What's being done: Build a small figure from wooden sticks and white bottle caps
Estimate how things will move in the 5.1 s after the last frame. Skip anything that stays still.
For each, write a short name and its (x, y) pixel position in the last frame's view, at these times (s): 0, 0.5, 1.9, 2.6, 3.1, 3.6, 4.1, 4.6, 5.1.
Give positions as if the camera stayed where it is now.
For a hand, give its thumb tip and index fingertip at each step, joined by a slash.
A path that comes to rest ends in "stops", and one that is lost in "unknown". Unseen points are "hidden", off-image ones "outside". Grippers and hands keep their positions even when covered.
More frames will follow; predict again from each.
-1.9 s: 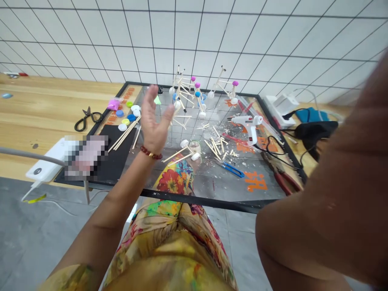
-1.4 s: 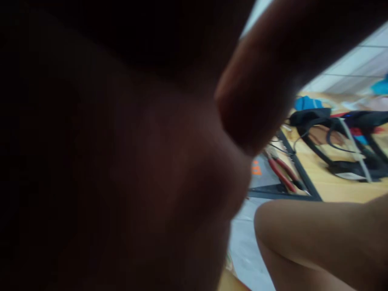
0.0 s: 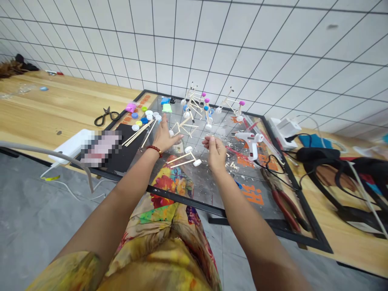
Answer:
right hand: (212, 137)/(204, 139) (213, 138)/(204, 139) (201, 147)/(200, 142) (201, 147)/(200, 141) (208, 145)/(206, 139) (208, 145)/(206, 139) (211, 145)/(210, 139) (205, 148)/(202, 142) (201, 149)/(199, 143)

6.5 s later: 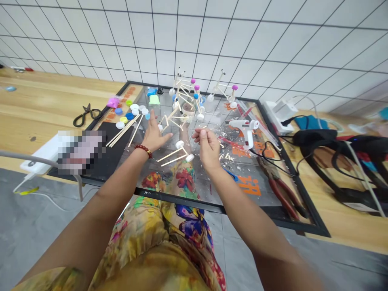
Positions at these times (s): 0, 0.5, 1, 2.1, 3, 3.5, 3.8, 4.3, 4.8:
right hand: (203, 130)/(195, 131) (201, 130)/(192, 132) (206, 127)/(196, 133) (208, 126)/(199, 133) stops

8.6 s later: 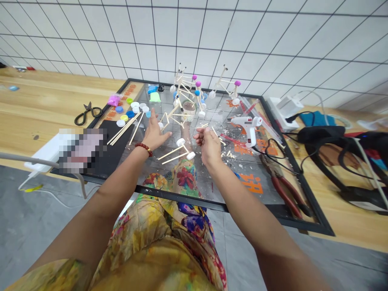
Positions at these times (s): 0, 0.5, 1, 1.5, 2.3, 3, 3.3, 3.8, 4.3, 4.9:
left hand: (170, 135)/(155, 107) (170, 135)/(155, 107) (170, 134)/(155, 107) (170, 133)/(154, 107) (170, 134)/(151, 109) (170, 133)/(152, 109) (167, 130)/(150, 106) (173, 160)/(172, 158) (172, 159)/(172, 154) (164, 156)/(164, 160)
right hand: (207, 122)/(198, 131) (206, 123)/(197, 131) (203, 122)/(195, 131) (205, 123)/(196, 131) (201, 136)/(191, 136) (201, 131)/(193, 134) (202, 129)/(194, 133) (202, 130)/(194, 134) (201, 129)/(193, 134) (181, 171)/(178, 170)

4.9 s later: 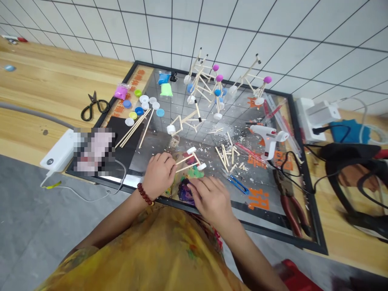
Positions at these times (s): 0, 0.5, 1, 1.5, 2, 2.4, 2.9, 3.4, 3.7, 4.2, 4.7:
wooden stick frame with two white bottle caps: (190, 161) (192, 162) (192, 167) (192, 167) (194, 167) (194, 167) (194, 167) (191, 165) (192, 165) (197, 169) (198, 167)
left hand: (175, 164)/(174, 167) (180, 171)/(181, 167) (170, 168)/(174, 165) (174, 172)/(174, 169) (176, 171)/(177, 169) (175, 166)/(177, 164) (182, 168)/(182, 165) (174, 166)/(174, 169) (176, 167)/(176, 170) (178, 172)/(184, 169) (183, 165)/(186, 163)
right hand: (192, 185)/(189, 182) (195, 176)/(202, 160) (201, 183)/(208, 171) (211, 171)/(211, 170) (215, 171)/(214, 171) (214, 176)/(213, 176) (194, 181)/(209, 166) (186, 176)/(183, 170) (185, 174)/(183, 173) (191, 175)/(188, 170) (198, 179)/(211, 173)

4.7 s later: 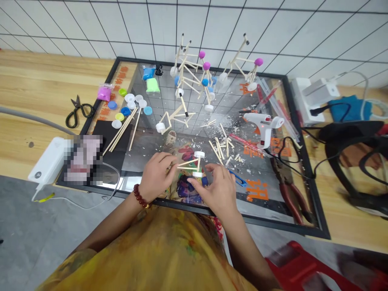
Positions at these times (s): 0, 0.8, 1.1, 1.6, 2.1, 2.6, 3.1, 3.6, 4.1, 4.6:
left hand: (175, 164)/(178, 161) (180, 163)/(181, 166) (177, 162)/(180, 165) (180, 163)/(183, 163) (178, 165)/(185, 163) (177, 165)/(183, 164) (178, 165)/(183, 165) (187, 172)/(185, 167) (188, 171)/(189, 170) (188, 169)/(189, 169)
right hand: (191, 177)/(205, 169) (197, 173)/(203, 168) (197, 173)/(201, 167) (197, 173)/(201, 165) (196, 173)/(200, 164) (196, 173)/(199, 164) (196, 173)/(199, 163) (193, 175)/(202, 161) (196, 174)/(201, 166) (197, 173)/(201, 165)

